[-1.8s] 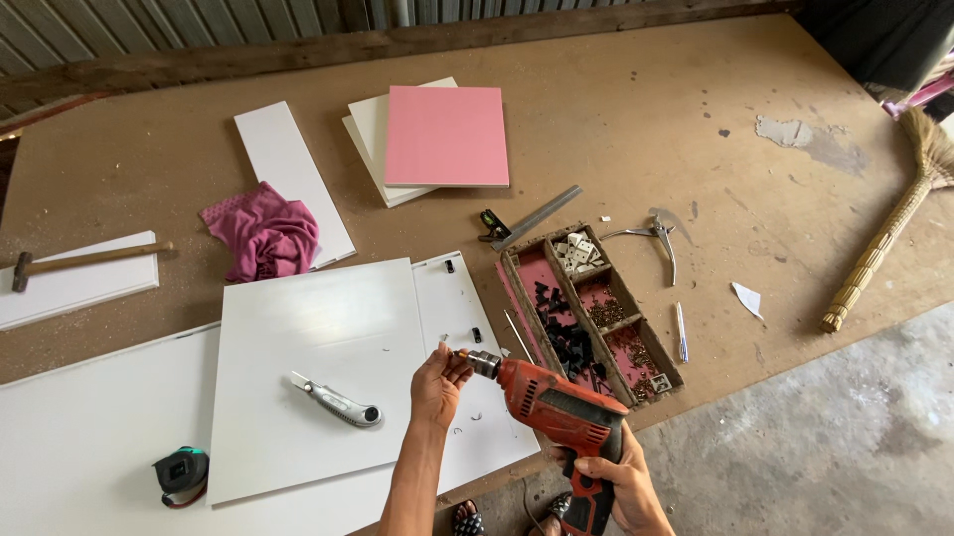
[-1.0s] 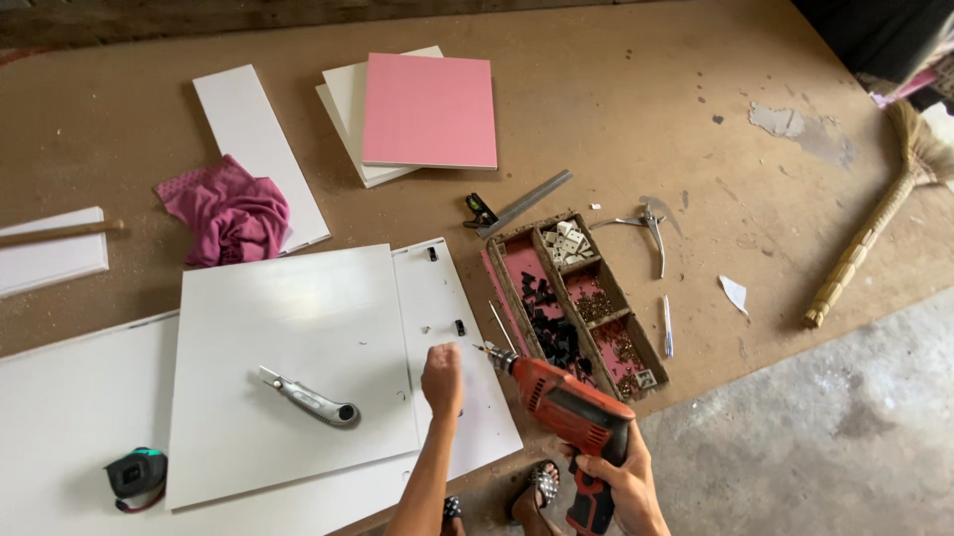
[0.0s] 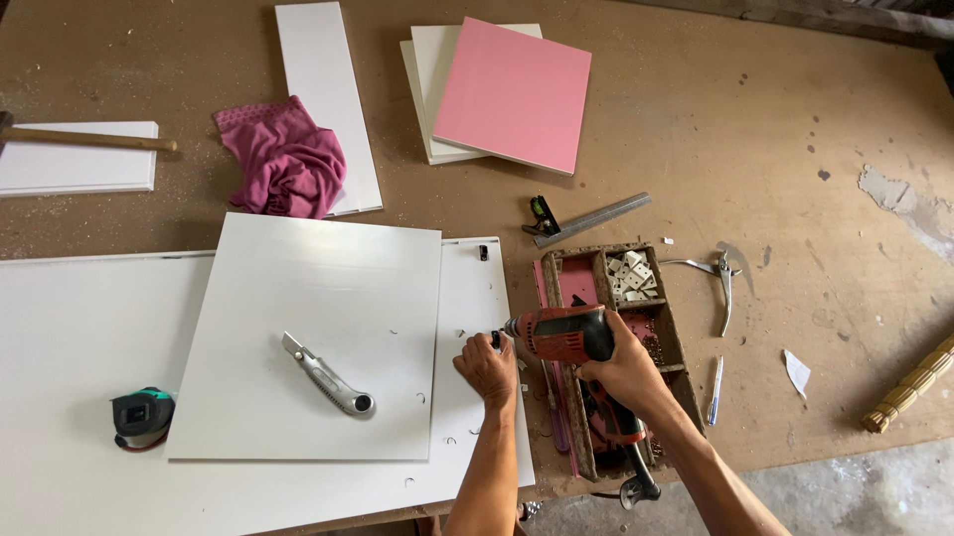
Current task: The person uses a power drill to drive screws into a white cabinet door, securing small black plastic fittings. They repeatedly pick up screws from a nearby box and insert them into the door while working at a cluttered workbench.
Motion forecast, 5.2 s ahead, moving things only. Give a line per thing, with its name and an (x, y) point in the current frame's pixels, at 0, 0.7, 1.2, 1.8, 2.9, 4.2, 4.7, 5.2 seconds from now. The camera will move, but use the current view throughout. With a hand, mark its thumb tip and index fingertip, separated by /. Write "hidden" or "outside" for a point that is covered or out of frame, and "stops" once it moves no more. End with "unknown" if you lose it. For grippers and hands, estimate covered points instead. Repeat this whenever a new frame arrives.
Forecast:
red power drill: (569, 337) (561, 329) (551, 325) (537, 323) (517, 314) (514, 317) (526, 324) (608, 446)
left hand: (498, 339)/(493, 348) (500, 341)/(494, 344) (499, 344)/(494, 344) (499, 345)/(493, 340) (496, 345)/(494, 342) (467, 337)/(466, 338) (455, 377)/(454, 373) (441, 329)/(449, 335)
right hand: (571, 387)/(587, 327) (568, 375)/(573, 318) (561, 366)/(562, 310) (544, 358)/(545, 306) (539, 359)/(528, 294) (532, 359)/(526, 296) (548, 360)/(529, 301) (612, 524)/(625, 453)

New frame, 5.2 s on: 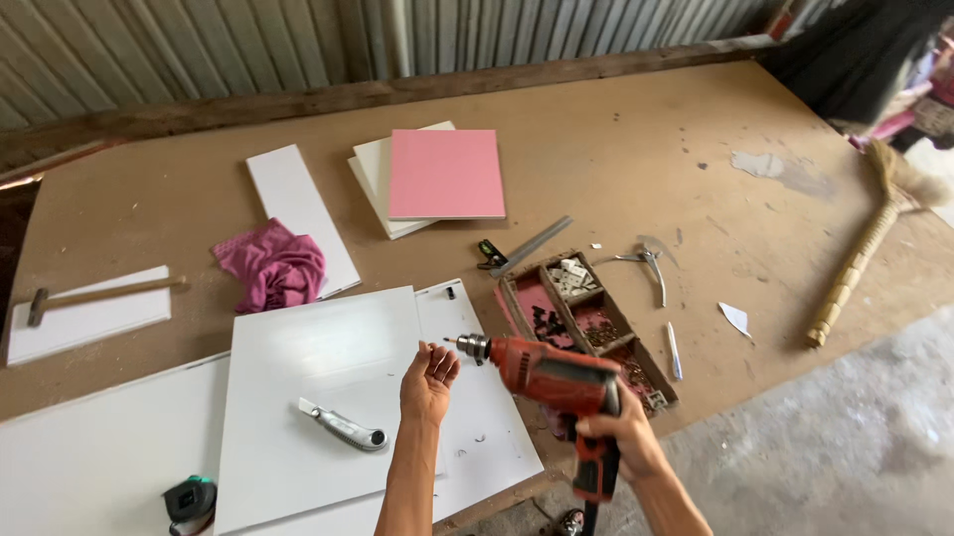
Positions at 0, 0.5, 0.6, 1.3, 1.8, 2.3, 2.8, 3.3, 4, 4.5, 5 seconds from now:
red power drill: (560, 380) (652, 441) (678, 439) (721, 400) (723, 367) (715, 356) stops
silver utility knife: (344, 427) (344, 427) (344, 427) (344, 427) (344, 427) (344, 427) (344, 427) (342, 419) (320, 443) (314, 453) (302, 458)
small black plastic fitting: hidden hidden hidden hidden hidden (458, 406) (269, 502) (204, 406) (292, 386) (302, 397) (294, 407)
small brass screw: hidden (548, 356) (577, 352) (679, 312) (713, 294) (707, 292) (691, 297) stops
left hand: (426, 351)/(434, 356) (530, 354)/(537, 360) (558, 352)/(563, 356) (601, 353)/(591, 341) (551, 338)/(553, 326) (471, 403)/(462, 401) (269, 505)/(263, 502) (208, 419)/(209, 407) (298, 403)/(294, 382) (306, 416)/(304, 397) (296, 425)/(294, 406)
right hand: (581, 436)/(580, 387) (664, 497)/(654, 454) (690, 497)/(679, 451) (736, 450)/(699, 427) (726, 389)/(701, 376) (714, 359)/(693, 369) (539, 439)/(538, 419) (332, 426)/(342, 409) (312, 441)/(324, 373) (307, 456)/(313, 385) (295, 462)/(299, 395)

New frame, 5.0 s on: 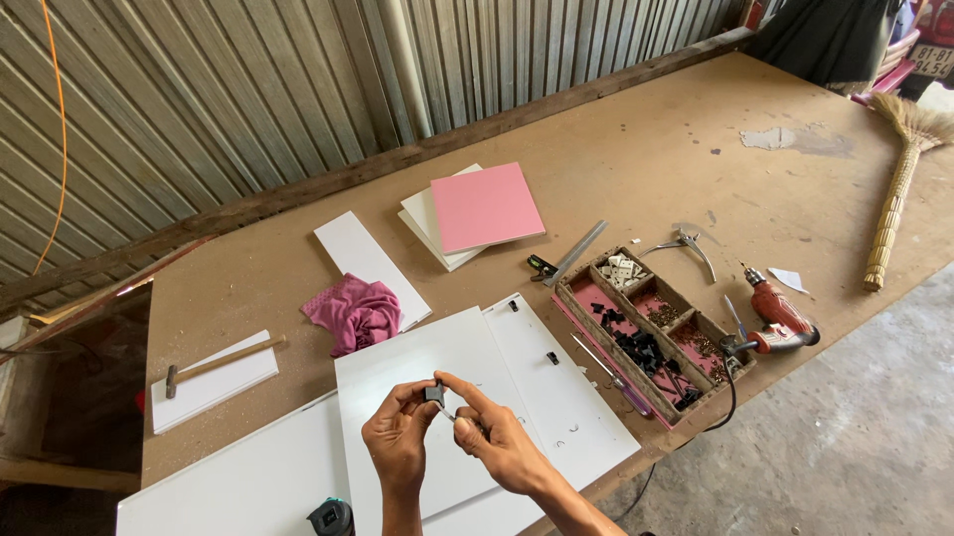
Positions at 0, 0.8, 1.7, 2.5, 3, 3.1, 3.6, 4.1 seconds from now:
silver utility knife: (459, 421) (458, 419) (493, 414) (471, 452) (444, 423) (441, 422) (431, 408) (426, 408)
small black plastic fitting: (434, 393) (432, 397) (419, 403) (419, 390) (414, 392) (413, 391) (400, 390) (398, 391)
left hand: (439, 407)/(433, 392) (437, 411)/(433, 398) (420, 417)/(417, 410) (421, 402)/(421, 395) (416, 403)/(417, 396) (415, 405)/(416, 398) (401, 402)/(405, 393) (400, 405)/(402, 396)
right hand: (455, 424)/(439, 379) (446, 423)/(436, 394) (470, 371)/(454, 361) (451, 413)/(421, 382) (439, 425)/(420, 387) (435, 427)/(419, 390) (419, 412)/(406, 389) (417, 413)/(404, 391)

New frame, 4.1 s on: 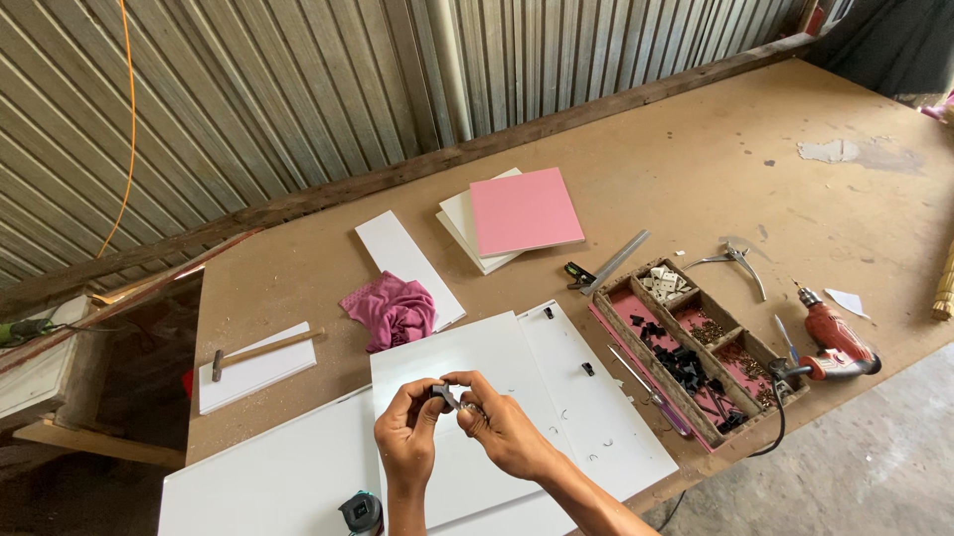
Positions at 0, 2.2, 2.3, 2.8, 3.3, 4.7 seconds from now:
red power drill: (839, 339) (825, 355) (823, 347) (902, 414) outside (707, 442)
silver utility knife: (468, 409) (504, 421) stops
small black plastic fitting: (440, 390) hidden (584, 446) (604, 440) (621, 435) (636, 440)
small brass screw: (796, 283) (789, 294) (787, 289) (830, 310) (757, 453) hidden
right hand: (460, 414)/(447, 390) (854, 343)/(845, 352) (855, 337)/(843, 352) outside/(911, 423) outside (733, 496)/(723, 435)

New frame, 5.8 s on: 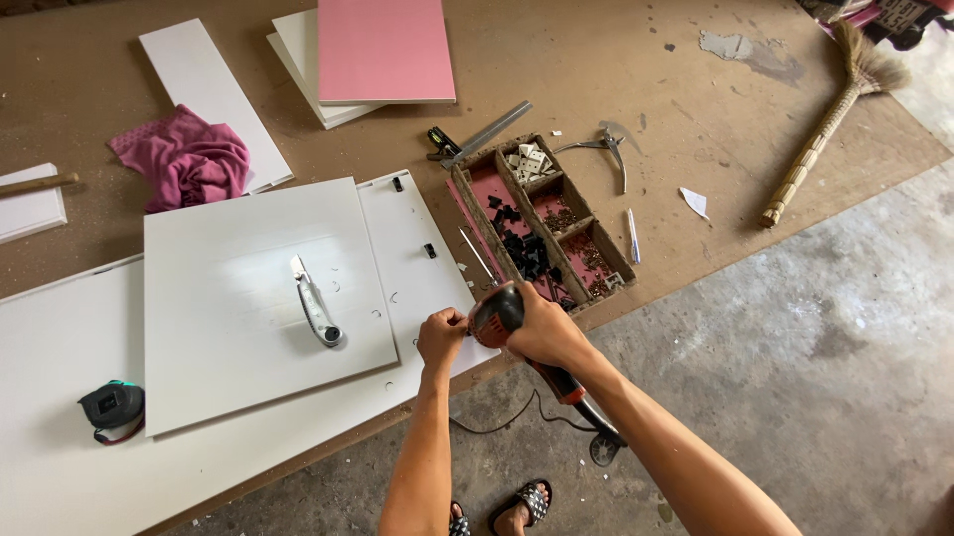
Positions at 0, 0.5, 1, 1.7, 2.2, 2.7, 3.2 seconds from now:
red power drill: (502, 317) (479, 316) (485, 314) (488, 315) (490, 313) (490, 321) (604, 310)
right hand: (511, 365)/(508, 308) (485, 351)/(490, 305) (490, 342)/(497, 301) (511, 351)/(501, 300) (514, 354)/(503, 304) (511, 358)/(495, 300) (615, 366)/(615, 300)

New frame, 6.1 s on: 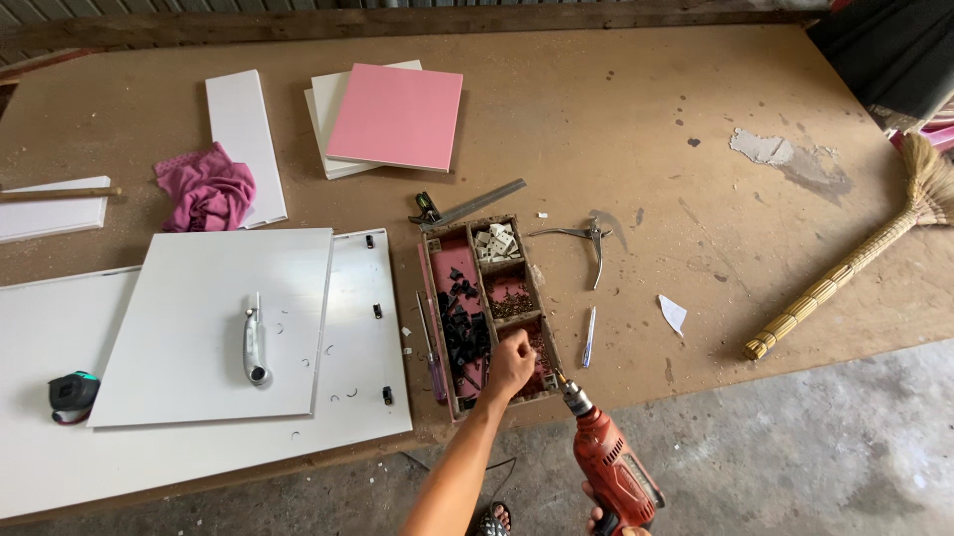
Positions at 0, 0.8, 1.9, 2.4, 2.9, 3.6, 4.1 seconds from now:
red power drill: (614, 465) (487, 522) (406, 488) (380, 375) (380, 370) (374, 375) (385, 370)
left hand: (532, 353)/(531, 359) (384, 414)/(392, 416) (368, 426)/(377, 429) (376, 394)/(396, 383) (386, 406)/(387, 386) (401, 400)/(389, 391) (402, 401)/(395, 394)
right hand: (624, 530)/(583, 485) outside/(506, 530) outside/(427, 500) (375, 427)/(395, 357) (385, 411)/(409, 346) (377, 424)/(395, 354) (388, 405)/(405, 352)

